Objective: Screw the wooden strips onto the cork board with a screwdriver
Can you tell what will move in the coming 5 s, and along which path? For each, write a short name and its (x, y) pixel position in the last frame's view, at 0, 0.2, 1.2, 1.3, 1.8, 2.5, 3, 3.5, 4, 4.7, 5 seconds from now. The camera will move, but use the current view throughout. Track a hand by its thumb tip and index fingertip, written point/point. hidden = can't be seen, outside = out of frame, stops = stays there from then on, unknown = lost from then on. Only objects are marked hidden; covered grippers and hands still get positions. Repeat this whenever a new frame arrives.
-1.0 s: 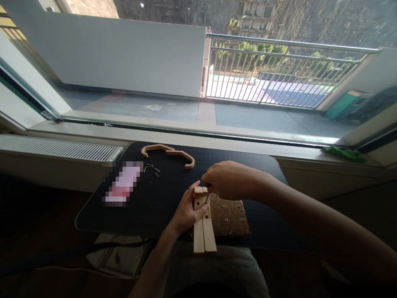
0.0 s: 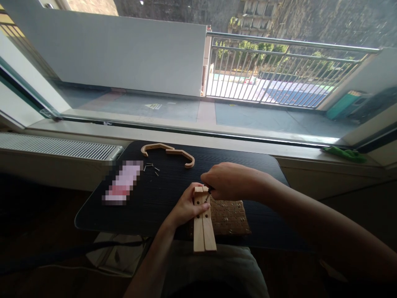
right hand: (215, 191)/(213, 192) (213, 191)/(213, 191) (207, 192)/(207, 196) (205, 192)/(207, 196) (208, 195)/(204, 190) (213, 197)/(210, 197) (208, 196)/(209, 193) (215, 202)/(209, 194) (206, 193)/(213, 194) (206, 197)/(206, 193) (209, 191)/(214, 196)

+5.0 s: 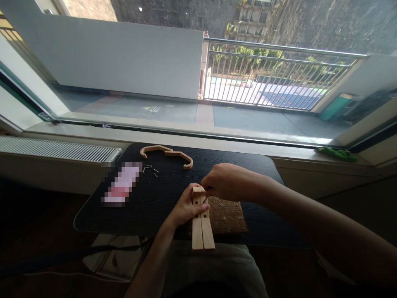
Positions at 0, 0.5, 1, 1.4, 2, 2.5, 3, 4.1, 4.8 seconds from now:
right hand: (207, 190)/(212, 195) (211, 195)/(207, 194) (212, 197)/(209, 197) (209, 196)/(211, 195) (212, 200)/(210, 199) (209, 196)/(204, 199) (209, 196)/(206, 199) (211, 196)/(207, 195) (205, 192)/(211, 191)

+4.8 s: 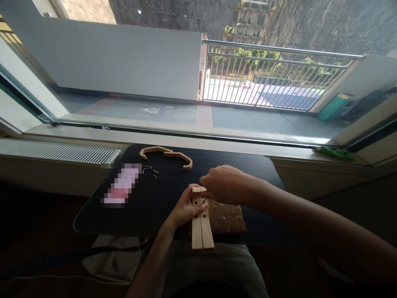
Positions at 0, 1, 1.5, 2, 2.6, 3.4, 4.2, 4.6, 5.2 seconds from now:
right hand: (205, 192)/(210, 191) (208, 191)/(210, 190) (205, 187)/(208, 186) (209, 191)/(207, 186) (211, 192)/(209, 192) (200, 191)/(207, 190) (200, 192)/(205, 195) (202, 194)/(202, 193) (207, 194)/(200, 188)

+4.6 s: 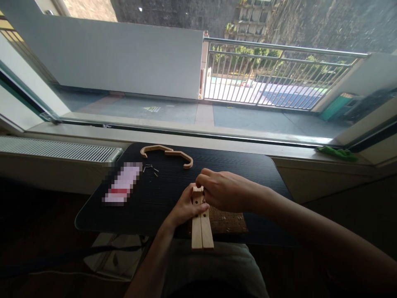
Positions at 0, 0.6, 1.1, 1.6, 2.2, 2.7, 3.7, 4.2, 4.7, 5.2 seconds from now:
right hand: (202, 193)/(203, 192) (207, 193)/(200, 187) (201, 190)/(209, 190) (205, 196)/(201, 197) (206, 197)/(205, 200) (201, 195)/(209, 196) (207, 196)/(204, 200) (202, 194)/(204, 195) (197, 193)/(211, 194) (209, 193)/(204, 193)

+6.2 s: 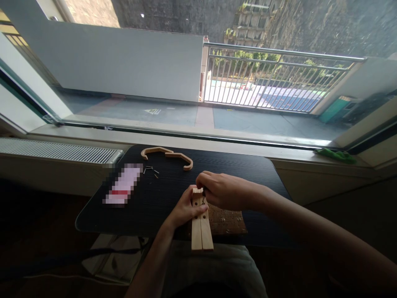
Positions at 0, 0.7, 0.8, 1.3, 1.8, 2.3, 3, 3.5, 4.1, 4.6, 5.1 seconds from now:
right hand: (203, 193)/(200, 192) (206, 194)/(202, 194) (204, 193)/(203, 195) (200, 193)/(205, 192) (203, 189)/(195, 185) (206, 195)/(201, 198) (202, 193)/(209, 195) (207, 196)/(205, 195) (205, 197)/(208, 195) (206, 193)/(204, 191) (201, 194)/(207, 193)

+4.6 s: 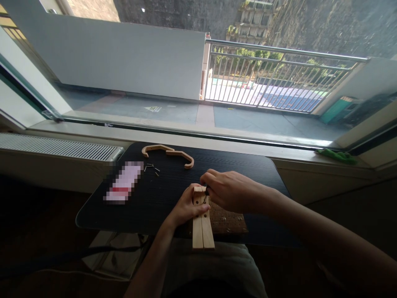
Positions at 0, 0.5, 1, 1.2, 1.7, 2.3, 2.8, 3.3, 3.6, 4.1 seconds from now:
right hand: (208, 191)/(206, 189) (203, 192)/(208, 192) (205, 187)/(211, 187) (211, 189)/(207, 187) (209, 191)/(210, 190) (205, 189)/(206, 188) (203, 192)/(203, 191) (199, 194)/(213, 192) (203, 190)/(208, 188) (206, 191)/(209, 194)

